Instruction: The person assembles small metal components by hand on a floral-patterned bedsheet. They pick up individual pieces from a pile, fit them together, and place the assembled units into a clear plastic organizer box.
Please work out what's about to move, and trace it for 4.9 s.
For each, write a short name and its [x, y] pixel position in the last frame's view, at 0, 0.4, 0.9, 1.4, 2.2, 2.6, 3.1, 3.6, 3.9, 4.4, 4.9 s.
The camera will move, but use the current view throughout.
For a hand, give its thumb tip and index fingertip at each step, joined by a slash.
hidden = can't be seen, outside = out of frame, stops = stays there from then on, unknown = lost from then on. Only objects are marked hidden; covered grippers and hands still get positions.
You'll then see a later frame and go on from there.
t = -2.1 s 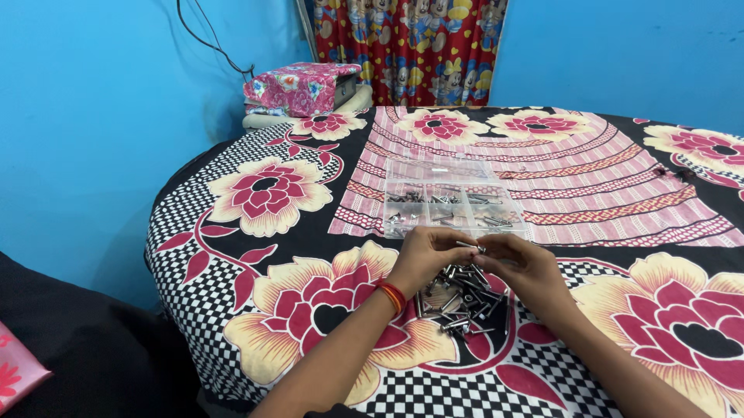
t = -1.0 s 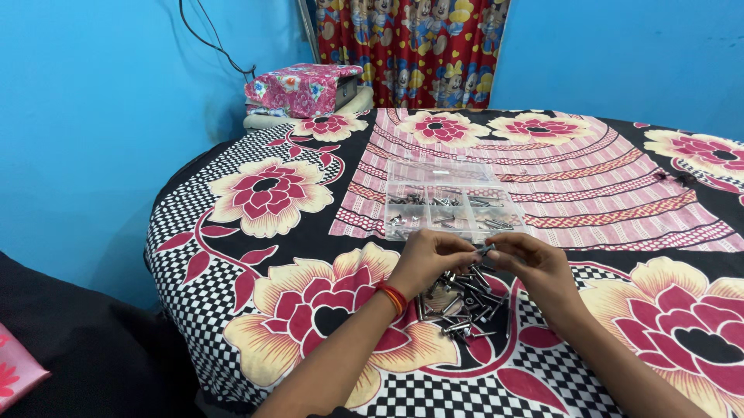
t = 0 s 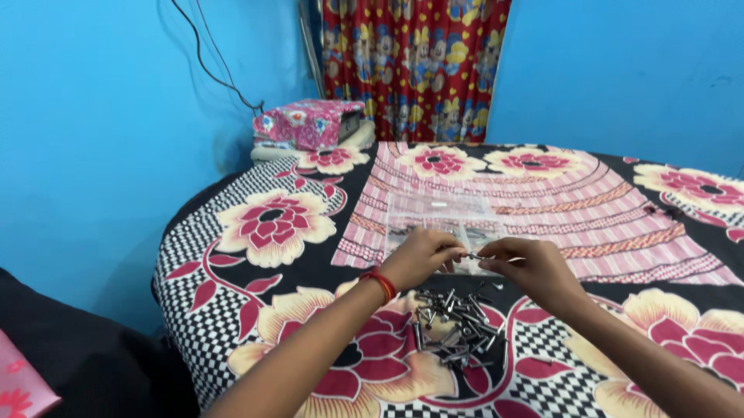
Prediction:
small silver bolt with nut: [473, 255] [456, 225] hidden hidden hidden hidden hidden hidden hidden hidden hidden
silver metal bolt: hidden hidden hidden hidden [417, 332] [420, 337] [425, 337] [453, 300] [459, 291] [462, 285] [464, 277]
small silver nut: hidden hidden hidden hidden hidden hidden hidden [473, 296] [465, 290] [470, 283] [469, 276]
left hand: [462, 251]/[461, 255] [444, 226]/[441, 225] [429, 242]/[414, 219] [427, 280]/[419, 249] [423, 308]/[427, 297] [413, 335]/[425, 326] [417, 336]/[422, 331] [444, 303]/[449, 299] [452, 294]/[455, 291] [454, 288]/[457, 283] [456, 281]/[459, 277]
right hand: [486, 265]/[483, 256] [470, 228]/[471, 225] [456, 219]/[460, 217] [486, 299]/[481, 291] [469, 329]/[462, 321] [469, 334]/[466, 324] [484, 318]/[472, 303] [482, 297]/[477, 295] [473, 285]/[470, 288] [484, 278]/[472, 277] [481, 276]/[472, 271]

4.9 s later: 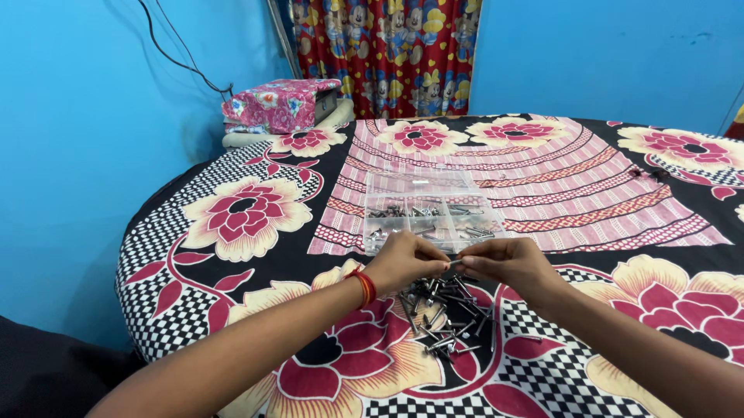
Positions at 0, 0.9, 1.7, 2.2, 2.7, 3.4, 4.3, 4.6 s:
silver metal bolt: [453, 262] [450, 253] [447, 257] [449, 254] [447, 255] [447, 258] [444, 256] [440, 256]
small silver nut: [459, 261] [459, 252] [455, 257] [456, 253] [452, 255] [452, 257] [448, 255] [443, 253]
left hand: [445, 268]/[448, 263] [440, 258]/[443, 251] [435, 263]/[438, 255] [436, 258]/[441, 251] [436, 258]/[438, 241] stops
right hand: [471, 260]/[462, 255] [470, 233]/[467, 265] [485, 220]/[462, 255] [478, 230]/[460, 268] [497, 218]/[474, 225] [487, 235]/[465, 238] [456, 259]/[455, 270] [454, 252]/[448, 249]

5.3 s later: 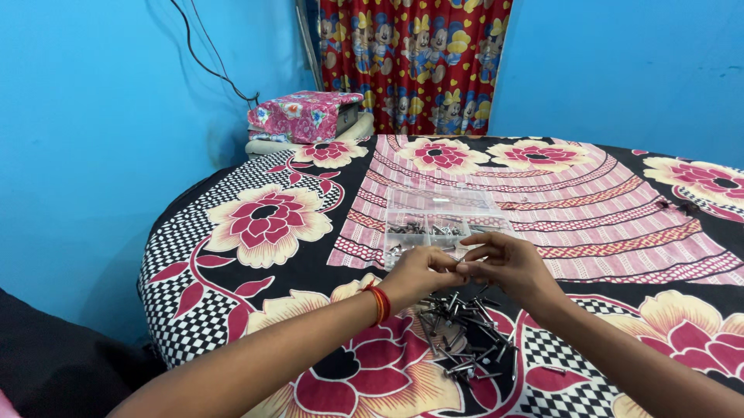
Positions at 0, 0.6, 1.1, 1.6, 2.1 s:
left hand: [462, 282]/[465, 275] [454, 276]/[460, 267] [449, 272]/[452, 264] [449, 273]/[453, 271] [458, 278]/[461, 272]
right hand: [467, 267]/[461, 245] [469, 283]/[463, 264] [472, 272]/[465, 270] [474, 276]/[465, 267] [461, 275]/[455, 268]

